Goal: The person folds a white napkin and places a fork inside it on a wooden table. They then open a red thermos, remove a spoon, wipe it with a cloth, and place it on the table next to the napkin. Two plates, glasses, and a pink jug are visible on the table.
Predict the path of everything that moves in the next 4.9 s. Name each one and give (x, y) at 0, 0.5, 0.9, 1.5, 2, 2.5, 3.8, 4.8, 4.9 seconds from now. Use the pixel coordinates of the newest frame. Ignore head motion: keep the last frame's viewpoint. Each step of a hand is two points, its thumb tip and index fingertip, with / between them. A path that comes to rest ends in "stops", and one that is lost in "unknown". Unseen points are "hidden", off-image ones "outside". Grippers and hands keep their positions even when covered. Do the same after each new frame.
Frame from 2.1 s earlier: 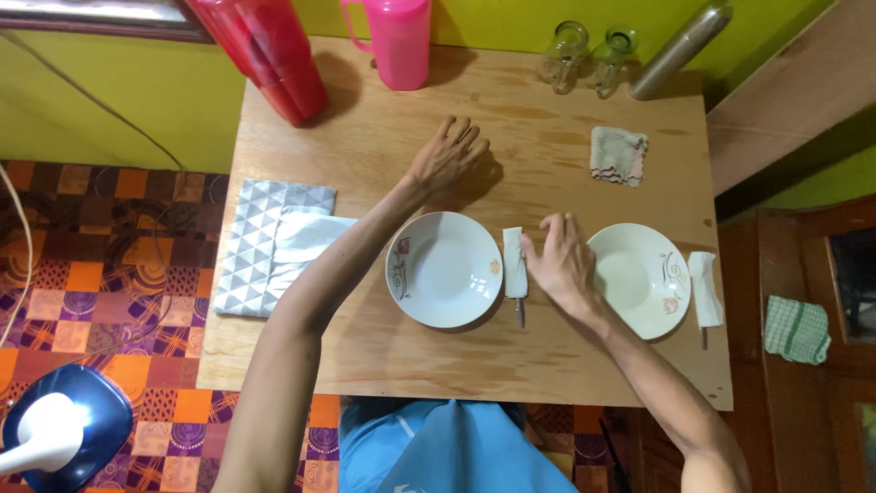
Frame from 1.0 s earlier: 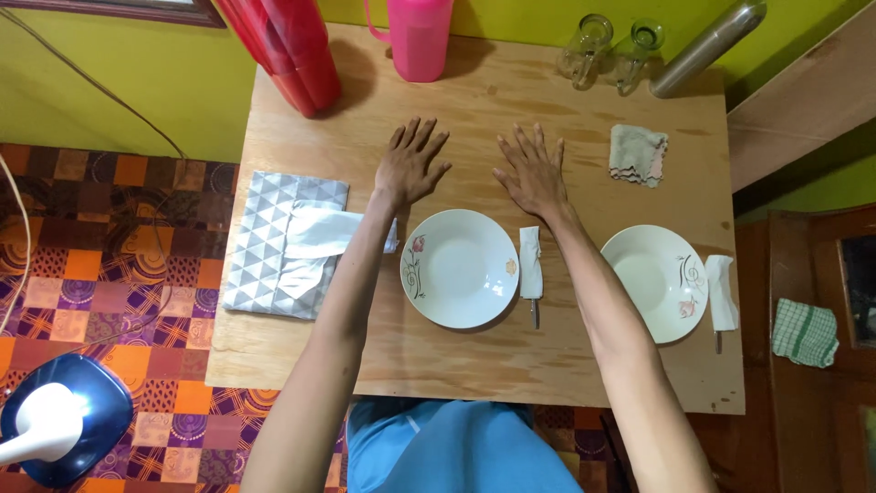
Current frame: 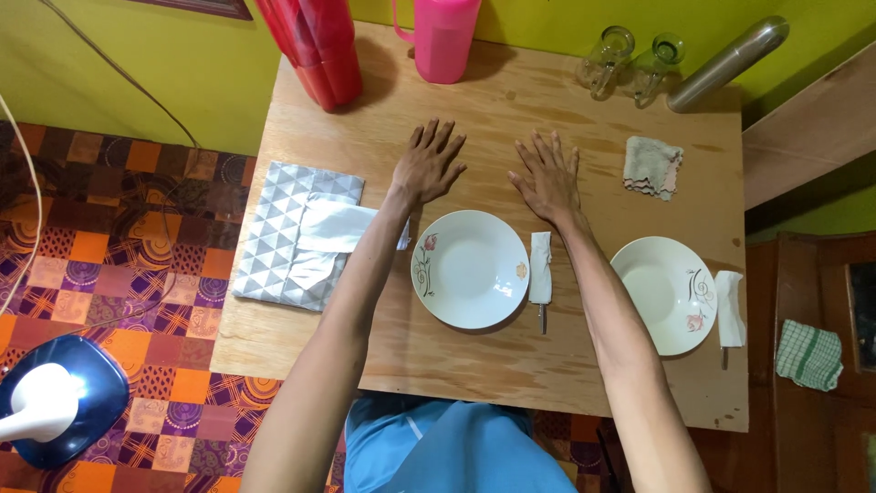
translucent red plastic lid: (307, 19) (307, 19) (307, 19) (307, 19) (307, 19) outside (394, 22) (402, 97) (402, 97)
left hand: (465, 164)/(462, 137) (463, 161)/(461, 137) (449, 135)/(450, 122) (304, 84)/(263, 65) (341, 46)/(246, 8) (335, 35)/outside (409, 100)/(347, 56) (409, 151)/(366, 110) (408, 150)/(367, 113)
right hand: (508, 172)/(516, 143) (508, 171)/(516, 143) (509, 172)/(516, 143) (447, 109)/(444, 70) outside outside (411, 43)/(424, 7) (413, 112)/(421, 86) (415, 112)/(421, 85)

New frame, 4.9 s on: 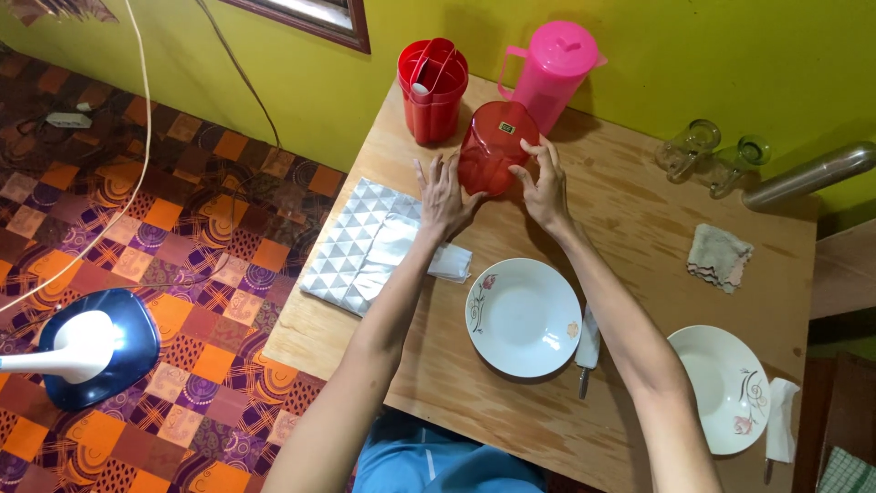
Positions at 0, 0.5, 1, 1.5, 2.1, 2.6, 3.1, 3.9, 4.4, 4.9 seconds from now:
metal spoon: hidden hidden hidden hidden hidden (424, 56) (486, 23) (607, 211) (603, 233) (606, 237)
left hand: (486, 194)/(458, 153) (484, 194)/(457, 153) (476, 190)/(455, 151) (456, 177)/(434, 143) (455, 167)/(430, 145) (455, 165)/(431, 144) (453, 171)/(431, 144) (547, 230)/(568, 209) (562, 244)/(569, 218) (565, 250)/(566, 225)
right hand: (508, 164)/(520, 141) (503, 164)/(513, 141) (502, 167)/(514, 143) (510, 135)/(520, 123) (447, 55)/(443, 50) (444, 33)/(444, 44) (523, 22)/(531, 22) (645, 224)/(647, 224) (631, 241)/(633, 240) (630, 246)/(634, 245)

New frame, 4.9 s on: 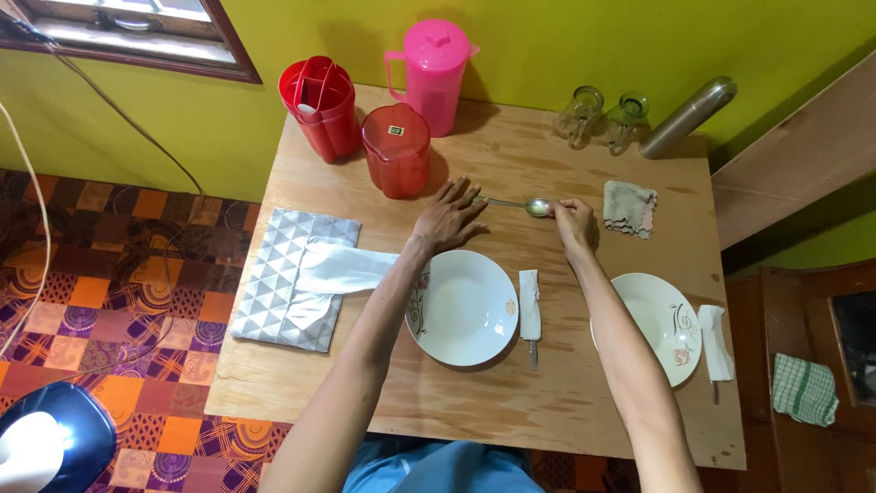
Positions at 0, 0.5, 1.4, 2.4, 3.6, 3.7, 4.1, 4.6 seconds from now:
translucent red plastic lid: (397, 149) (397, 149) (397, 149) (396, 137) (317, 45) (314, 39) (308, 27) (301, 26)
metal spoon: (520, 205) (519, 203) (521, 182) stops
left hand: (488, 226)/(486, 202) (489, 227)/(487, 200) (413, 172)/(354, 137) (405, 180)/(367, 146) (359, 97)/(286, 64) (357, 92)/(284, 60) (349, 85)/(275, 48) (347, 84)/(273, 53)
right hand: (549, 209)/(555, 207) (550, 202)/(553, 208) (452, 118)/(466, 113) (419, 112)/(419, 102) (346, 18)/outside (344, 12)/outside outside outside

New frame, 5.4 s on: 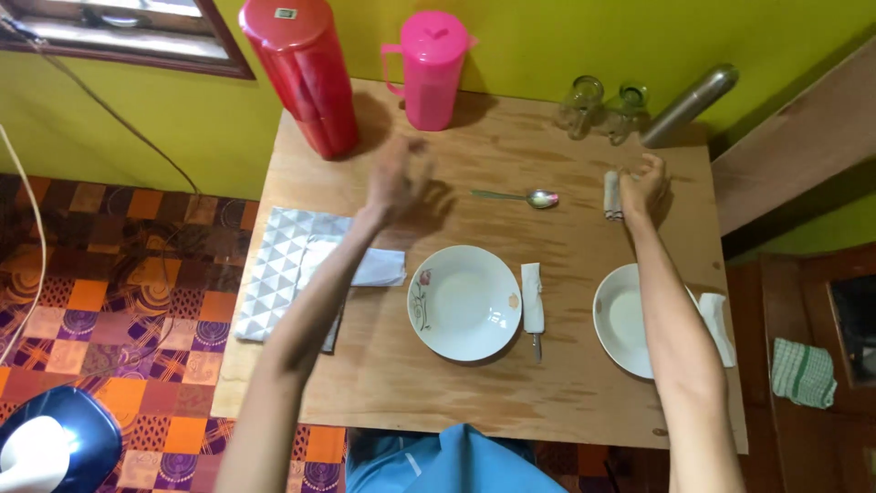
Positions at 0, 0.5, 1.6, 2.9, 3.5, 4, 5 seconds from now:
metal spoon: (520, 197) (520, 197) (521, 201) (517, 169) (552, 161) (557, 157) (557, 166)
small gray cloth with scalloped edge: (617, 194) (626, 195) (576, 207) (551, 173) (537, 171) (565, 167) (597, 165)
left hand: (433, 161)/(426, 143) (476, 186)/(470, 177) (478, 197)/(470, 192) (473, 179)/(473, 176) (499, 170)/(492, 166) (503, 172)/(496, 172) (505, 175)/(497, 178)
right hand: (623, 170)/(642, 158) (618, 187)/(632, 189) (577, 198)/(605, 183) (556, 159)/(566, 166) (560, 161)/(550, 154) (585, 160)/(573, 155) (621, 162)/(607, 152)

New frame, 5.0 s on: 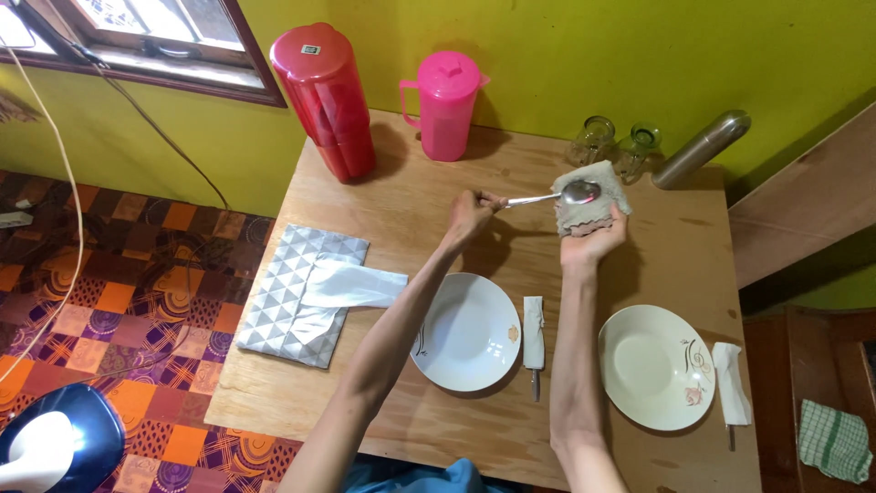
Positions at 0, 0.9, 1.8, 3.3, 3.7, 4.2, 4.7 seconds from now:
metal spoon: (552, 197) (561, 190) (565, 185) (548, 194) (562, 179) (548, 187) (560, 186)
small gray cloth with scalloped edge: (589, 199) (581, 196) (547, 203) (597, 190) (544, 197) (592, 188) (572, 195)
right hand: (619, 197)/(609, 187) (612, 195)/(600, 185) (575, 200)/(565, 191) (628, 191)/(625, 180) (573, 188)/(567, 182) (623, 185)/(619, 177) (569, 182)/(581, 183)

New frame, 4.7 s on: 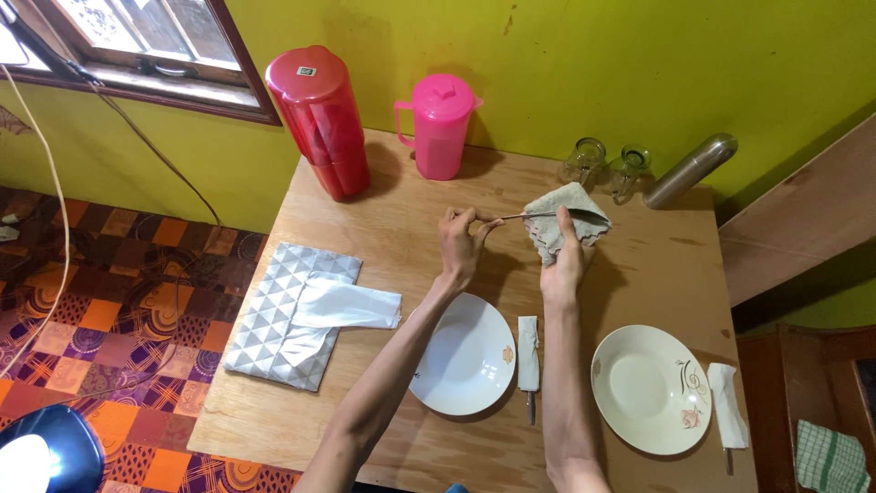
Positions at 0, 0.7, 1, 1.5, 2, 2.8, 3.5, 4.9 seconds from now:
metal spoon: (552, 214) (552, 219) (545, 217) (539, 207) (551, 202) (541, 209) (541, 216) (548, 196)
small gray cloth with scalloped edge: (564, 222) (556, 218) (545, 215) (564, 217) (535, 220) (556, 218) (564, 221) (530, 222)
right hand: (561, 209)/(572, 209) (559, 212)/(568, 212) (546, 213)/(555, 212) (574, 217)/(576, 212) (550, 214)/(549, 210) (573, 213)/(570, 209) (584, 211)/(576, 203) (546, 226)/(547, 218)

